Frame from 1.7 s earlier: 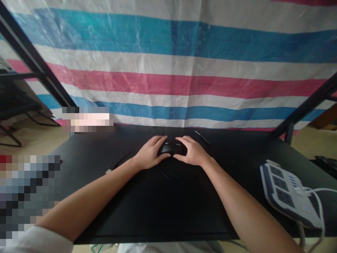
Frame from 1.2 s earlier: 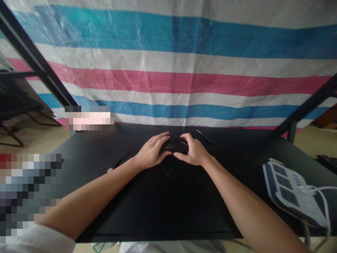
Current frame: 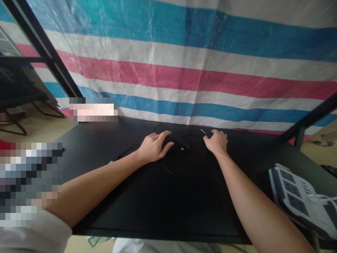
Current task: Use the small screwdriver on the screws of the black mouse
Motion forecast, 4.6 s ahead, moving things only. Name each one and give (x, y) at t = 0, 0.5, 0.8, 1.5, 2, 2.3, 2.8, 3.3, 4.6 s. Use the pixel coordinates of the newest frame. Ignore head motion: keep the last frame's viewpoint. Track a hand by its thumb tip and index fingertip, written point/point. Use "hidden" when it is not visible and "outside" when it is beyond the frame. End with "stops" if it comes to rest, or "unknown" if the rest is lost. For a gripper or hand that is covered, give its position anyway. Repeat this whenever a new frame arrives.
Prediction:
small black screwdriver: (207, 136) (210, 136) (212, 132) (196, 133) (189, 138) (188, 139) stops
right hand: (206, 136)/(210, 131) (209, 137)/(208, 135) (211, 136)/(210, 132) (192, 132)/(193, 138) (180, 144)/(189, 144) (179, 145)/(189, 145) (178, 145)/(187, 145) (177, 149)/(187, 145) (177, 149)/(186, 144)

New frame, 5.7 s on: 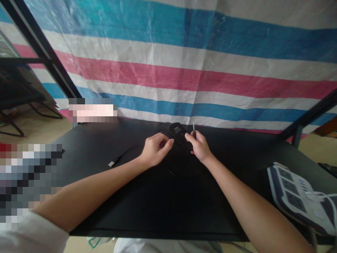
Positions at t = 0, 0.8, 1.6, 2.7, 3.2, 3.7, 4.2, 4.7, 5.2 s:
black wired mouse: (180, 136) (170, 137) (161, 130) (162, 131) stops
small black screwdriver: (194, 134) (191, 134) (190, 136) (188, 141) (189, 141) (189, 138) (190, 139) (189, 140) (187, 139)
left hand: (173, 139)/(168, 145) (168, 129)/(167, 135) (170, 133)/(163, 131) (170, 133)/(164, 131) (168, 133)/(162, 129) (170, 131)/(168, 131) (174, 133)/(169, 134) (172, 132)/(168, 131) (170, 129)/(168, 130)
right hand: (184, 133)/(190, 139) (189, 131)/(189, 140) (197, 126)/(195, 135) (186, 135)/(190, 141) (188, 136)/(189, 141) (190, 134)/(192, 135) (190, 134)/(190, 139) (189, 136)/(190, 136) (187, 136)/(189, 137)

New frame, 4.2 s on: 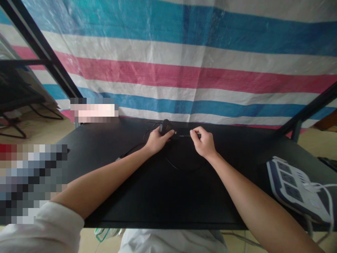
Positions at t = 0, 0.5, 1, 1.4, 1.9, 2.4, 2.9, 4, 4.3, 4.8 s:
right hand: (191, 130)/(191, 135) (190, 132)/(190, 132) (188, 133)/(190, 133) (188, 133)/(191, 136) (187, 136)/(188, 136) (188, 132)/(187, 137) stops

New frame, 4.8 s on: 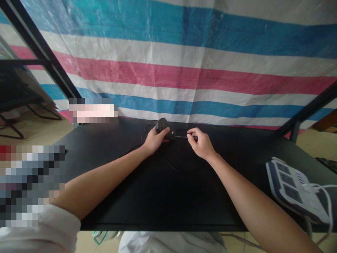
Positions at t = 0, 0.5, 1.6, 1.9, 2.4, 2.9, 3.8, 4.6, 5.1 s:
black wired mouse: (165, 129) (165, 129) (165, 128) (165, 129) (165, 129) (165, 129) (165, 129) (179, 141) (184, 139)
small black screwdriver: (187, 137) (187, 137) (187, 137) (187, 137) (187, 136) (187, 137) (187, 137) (197, 125) (199, 125)
left hand: (170, 127)/(168, 128) (170, 128)/(168, 128) (170, 127)/(168, 128) (170, 127)/(168, 128) (170, 127)/(167, 127) (170, 127)/(168, 128) (170, 127)/(167, 127) (182, 137)/(176, 133) (125, 113)/(122, 113)
right hand: (188, 135)/(187, 135) (187, 136)/(187, 135) (187, 137)/(185, 138) (187, 135)/(184, 140) (187, 135)/(185, 131) (188, 134)/(185, 134) (188, 133)/(186, 136) (185, 127)/(190, 134) (185, 131)/(194, 135)

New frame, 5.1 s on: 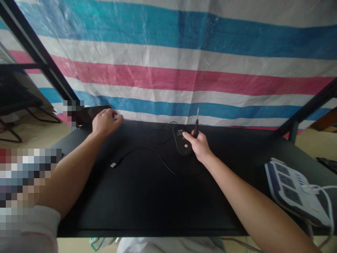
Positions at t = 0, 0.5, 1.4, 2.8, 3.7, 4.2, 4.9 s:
black wired mouse: (182, 141) (181, 142) (180, 141) (160, 131) stops
small black screwdriver: (196, 126) (194, 127) (195, 126) (189, 134) (186, 138) (182, 141) (184, 141)
left hand: (123, 116)/(119, 116) (115, 118)/(107, 119) (179, 140)/(171, 153) (163, 127)/(159, 128) (165, 128)/(160, 128) (165, 129)/(159, 129) (165, 132)/(160, 130)
right hand: (183, 132)/(192, 136) (181, 134)/(190, 137) (181, 133)/(189, 136) (187, 132)/(188, 132) (183, 137)/(183, 137) (180, 142)/(177, 142) (182, 138)/(184, 138)

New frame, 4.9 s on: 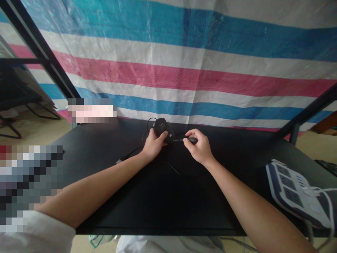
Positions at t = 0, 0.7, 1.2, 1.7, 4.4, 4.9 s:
black wired mouse: (163, 131) (165, 130) (166, 131) (166, 131) (181, 143) (181, 144)
small black screwdriver: (186, 141) (187, 140) (186, 141) (186, 141) (190, 132) (191, 132)

